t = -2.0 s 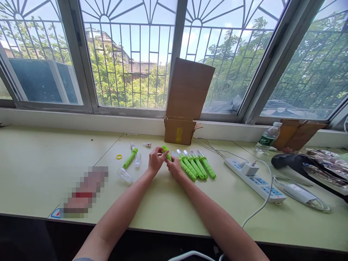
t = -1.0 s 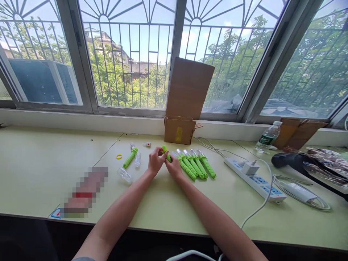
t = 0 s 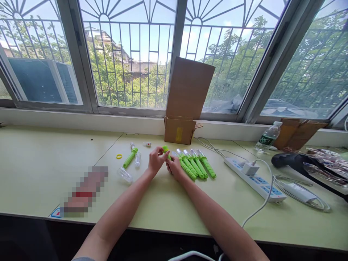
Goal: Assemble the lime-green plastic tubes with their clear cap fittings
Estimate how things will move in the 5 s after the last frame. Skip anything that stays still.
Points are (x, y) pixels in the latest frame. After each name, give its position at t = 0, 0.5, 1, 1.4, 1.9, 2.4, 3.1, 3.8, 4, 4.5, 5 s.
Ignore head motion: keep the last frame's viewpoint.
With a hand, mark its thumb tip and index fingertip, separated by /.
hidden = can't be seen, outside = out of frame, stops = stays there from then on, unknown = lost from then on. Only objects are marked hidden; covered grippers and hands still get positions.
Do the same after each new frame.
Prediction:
left hand: (169, 152)/(164, 152) (171, 155)/(165, 152) (170, 154)/(164, 152) (171, 154)/(165, 151) (171, 154)/(165, 151) (169, 153)/(165, 152) (170, 153)/(165, 152) (169, 154)/(164, 153) (169, 154)/(164, 153) (165, 150)/(163, 155) (156, 149)/(158, 151)

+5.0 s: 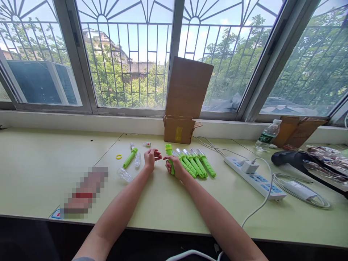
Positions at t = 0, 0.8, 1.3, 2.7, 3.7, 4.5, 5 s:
left hand: (156, 149)/(158, 151) (159, 149)/(158, 150) (158, 149)/(156, 150) (158, 150)/(156, 150) (156, 152)/(156, 152) (159, 153)/(154, 145) (159, 151)/(153, 143)

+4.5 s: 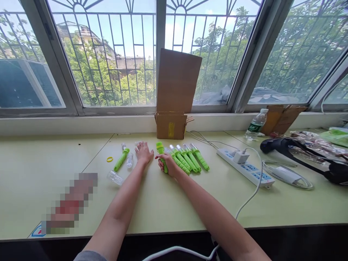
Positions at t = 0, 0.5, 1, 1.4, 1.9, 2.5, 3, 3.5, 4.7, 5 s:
left hand: (153, 151)/(147, 144) (153, 149)/(146, 141) (153, 149)/(146, 142) (153, 148)/(147, 142) (148, 149)/(144, 146) (153, 153)/(150, 147) (144, 147)/(140, 142) (144, 145)/(140, 142) (150, 146)/(146, 142) (151, 145)/(146, 142)

